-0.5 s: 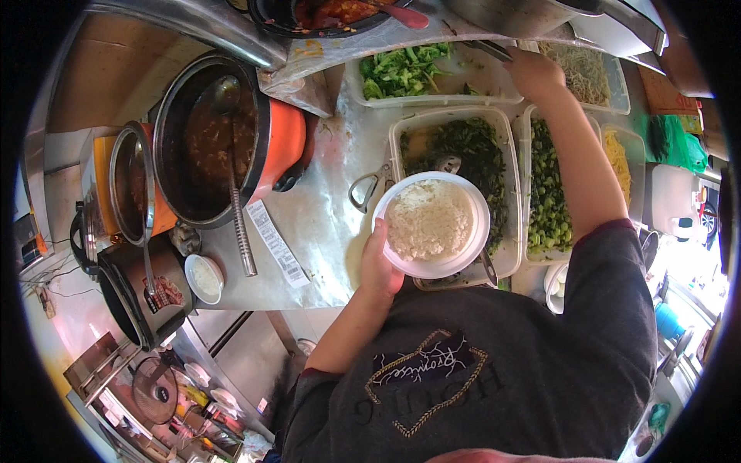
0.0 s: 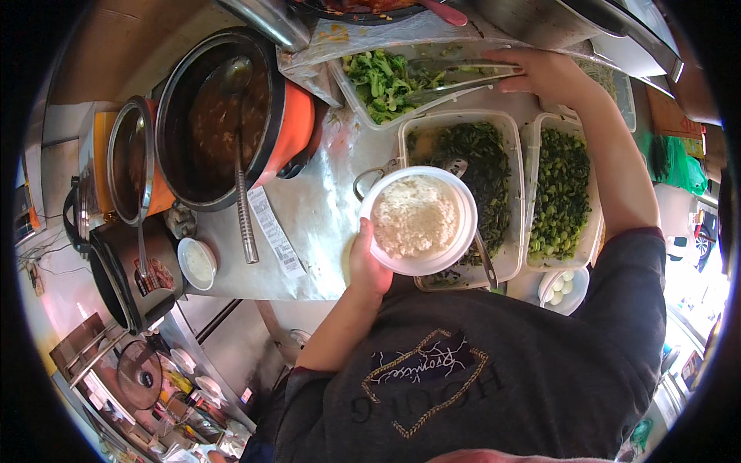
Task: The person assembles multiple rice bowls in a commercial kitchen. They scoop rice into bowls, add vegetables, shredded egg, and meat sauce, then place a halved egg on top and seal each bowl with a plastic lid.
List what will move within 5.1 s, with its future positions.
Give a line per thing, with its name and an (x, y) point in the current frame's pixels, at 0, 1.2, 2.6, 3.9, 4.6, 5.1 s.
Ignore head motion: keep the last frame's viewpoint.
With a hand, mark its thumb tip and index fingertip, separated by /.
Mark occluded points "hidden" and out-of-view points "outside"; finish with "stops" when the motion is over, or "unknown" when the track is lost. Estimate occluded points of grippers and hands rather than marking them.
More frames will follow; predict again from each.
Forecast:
large white plastic rice bowl: (418, 220) (348, 164) (346, 173) (309, 246) (282, 278) (240, 301)
metal tongs: (465, 76) (427, 65) (422, 83) (395, 129) (444, 61) hidden
long metal ladle with ribbed handle: (240, 164) (240, 164) (240, 164) (240, 164) (240, 164) (265, 141)
left hand: (363, 216)/(384, 200) (297, 191)/(319, 158) (297, 201)/(318, 170) (272, 276)/(283, 244) (250, 313)/(259, 276) (215, 323)/(225, 295)
right hand: (502, 86)/(492, 56) (470, 82)/(463, 48) (450, 92)/(442, 64) (421, 138)/(417, 127) (450, 80)/(452, 37) (255, 152)/(263, 154)

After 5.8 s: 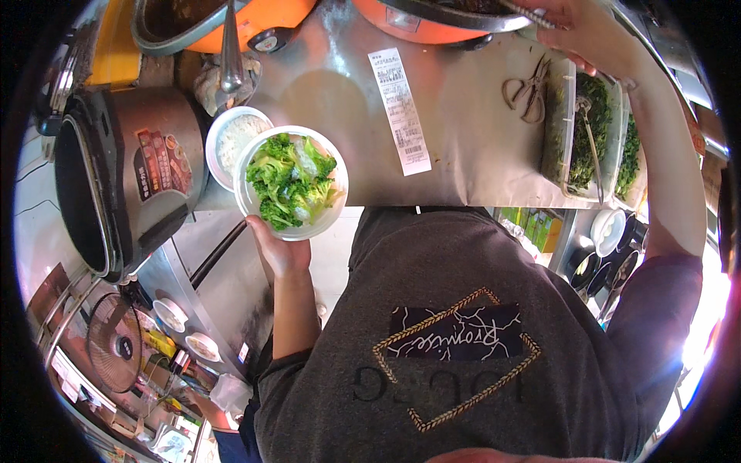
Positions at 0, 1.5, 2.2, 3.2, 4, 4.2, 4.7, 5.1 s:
large white plastic rice bowl: (291, 183) (347, 138) (371, 16) outside (320, 157) (325, 181) (325, 180) (327, 174)
long metal ladle with ribbed handle: (514, 8) (498, 7) outside outside (531, 23) stops
left hand: (248, 216)/(263, 186) (265, 180)/(289, 134) (295, 53)/(324, 30) (285, 28)/outside (271, 201)/(289, 168) (286, 210)/(301, 188) (294, 208)/(300, 198) (296, 206)/(296, 197)
right hand: (542, 44)/(521, 8) (580, 80)/(547, 38) (627, 81)/(596, 31) (621, 149)/(608, 77) (540, 75)/(513, 75) (505, 133)/(498, 154) (504, 147)/(500, 176) (503, 147)/(499, 177)

